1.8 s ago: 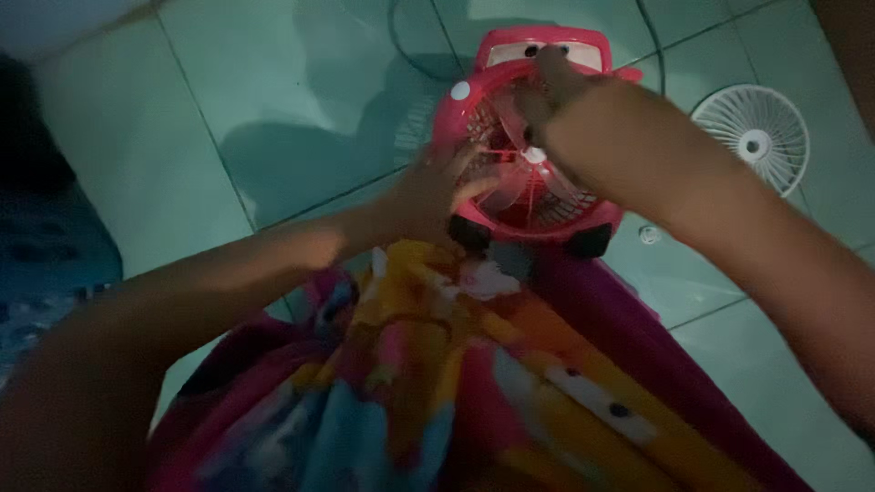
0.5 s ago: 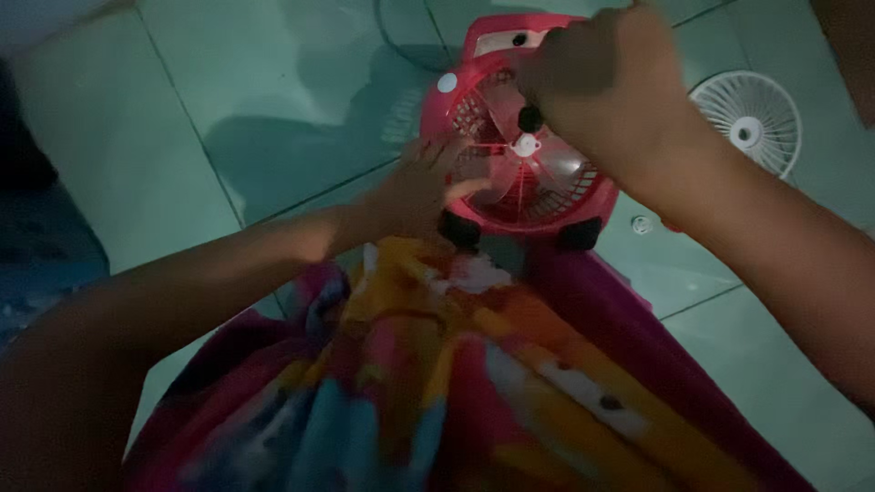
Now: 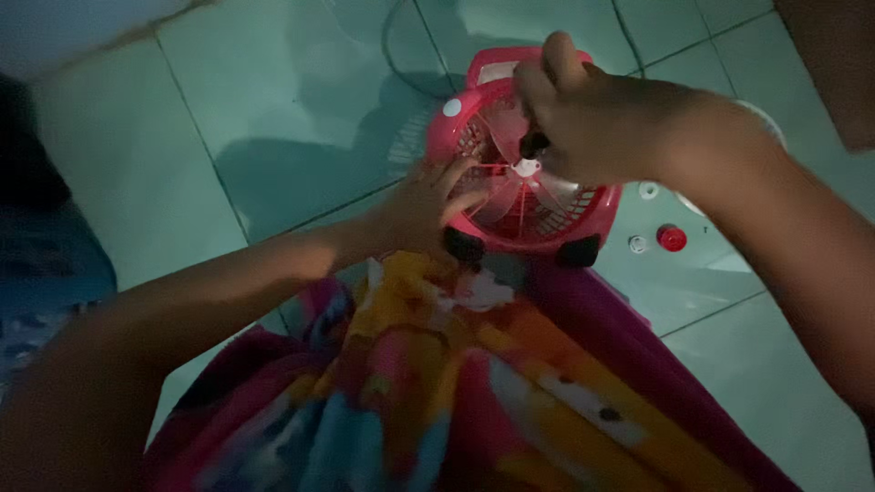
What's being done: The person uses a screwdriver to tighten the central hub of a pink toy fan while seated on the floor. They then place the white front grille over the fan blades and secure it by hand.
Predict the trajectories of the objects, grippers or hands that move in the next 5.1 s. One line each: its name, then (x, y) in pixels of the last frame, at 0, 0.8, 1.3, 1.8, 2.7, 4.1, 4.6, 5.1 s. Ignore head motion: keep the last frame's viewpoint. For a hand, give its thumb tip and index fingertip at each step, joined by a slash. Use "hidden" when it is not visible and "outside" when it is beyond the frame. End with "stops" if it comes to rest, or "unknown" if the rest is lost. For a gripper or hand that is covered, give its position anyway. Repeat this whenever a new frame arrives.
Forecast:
black-handled screwdriver: (533, 142) (548, 150) (552, 144) (597, 160) (798, 288) (759, 303) stops
white round fan grille: (759, 126) (759, 126) (759, 126) (759, 126) (759, 126) (742, 157) (754, 132) (538, 187)
left hand: (456, 274)/(490, 189) (470, 262)/(491, 185) (455, 268)/(490, 186) (463, 264)/(485, 188) (460, 250)/(477, 186) (440, 267)/(479, 187) (491, 222)/(490, 160) (482, 195)/(460, 120)
right hand: (554, 149)/(541, 99) (545, 123)/(561, 85) (558, 133)/(563, 111) (585, 175)/(588, 171) (713, 274)/(728, 285) (673, 217)/(732, 151) (638, 220)/(711, 140) (541, 268)/(515, 180)

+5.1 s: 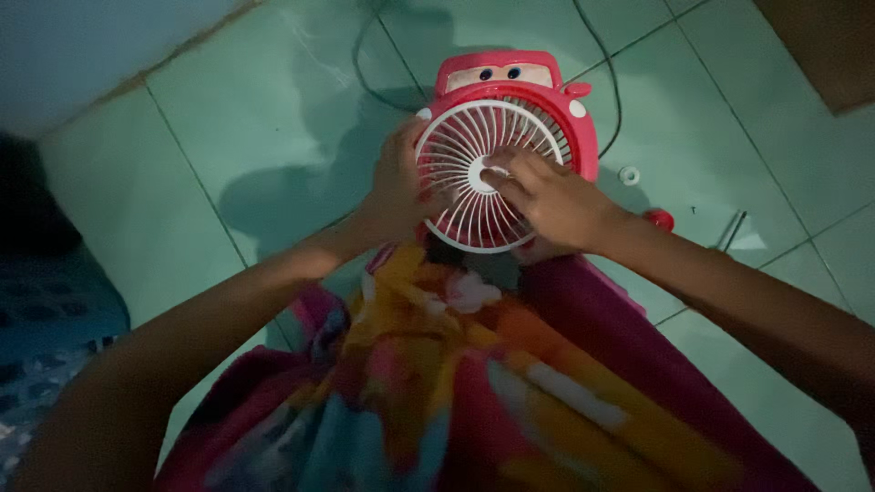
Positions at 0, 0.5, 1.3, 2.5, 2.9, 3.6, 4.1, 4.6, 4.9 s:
white round fan grille: (488, 175) (493, 173) (496, 160) (489, 161) (483, 159) (471, 154) (474, 152) (482, 152) (490, 150)
small white plastic ring: (629, 175) (629, 175) hidden (636, 163) (543, 134) (489, 157) stops
left hand: (456, 193)/(426, 124) (463, 204)/(463, 146) (464, 181)/(476, 150) (479, 186)/(484, 150) (483, 187)/(481, 158) (484, 189)/(474, 137) (483, 190)/(476, 152) (481, 192)/(480, 158) (481, 190)/(492, 153)
right hand: (521, 256)/(484, 174) (529, 262)/(491, 177) (547, 208)/(542, 150) (626, 166)/(639, 158) (557, 156)/(549, 132) (491, 173)/(494, 141) (503, 172)/(493, 139) (516, 173)/(514, 148) (661, 141)/(663, 135)

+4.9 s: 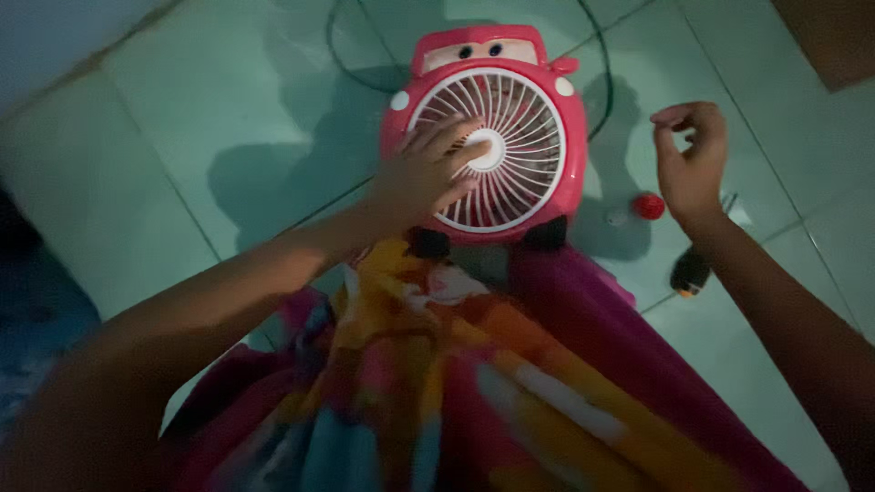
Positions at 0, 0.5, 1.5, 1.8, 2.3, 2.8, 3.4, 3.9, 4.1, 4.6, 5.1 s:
small metal spring: (614, 217) (614, 217) (495, 151) (482, 150) stops
red round cap: (648, 206) (648, 206) (648, 206) (648, 206) (648, 206) (648, 206) (657, 204) (658, 201) (658, 200) (674, 236) hidden
left hand: (475, 186)/(486, 147) (467, 183)/(487, 150) (480, 191)/(471, 134) (480, 191)/(473, 137) (478, 194)/(483, 136) (479, 173)/(481, 135) (477, 170)/(472, 139) stops
right hand: (662, 132)/(665, 126) (623, 238)/(626, 208) (505, 161)/(500, 143) (488, 163)/(484, 141) (542, 145)/(545, 98) (657, 235)/(685, 196) (647, 224)/(667, 191) (661, 203)/(649, 183) (657, 209)/(655, 180) (648, 243)/(672, 201) (623, 231)/(623, 219)

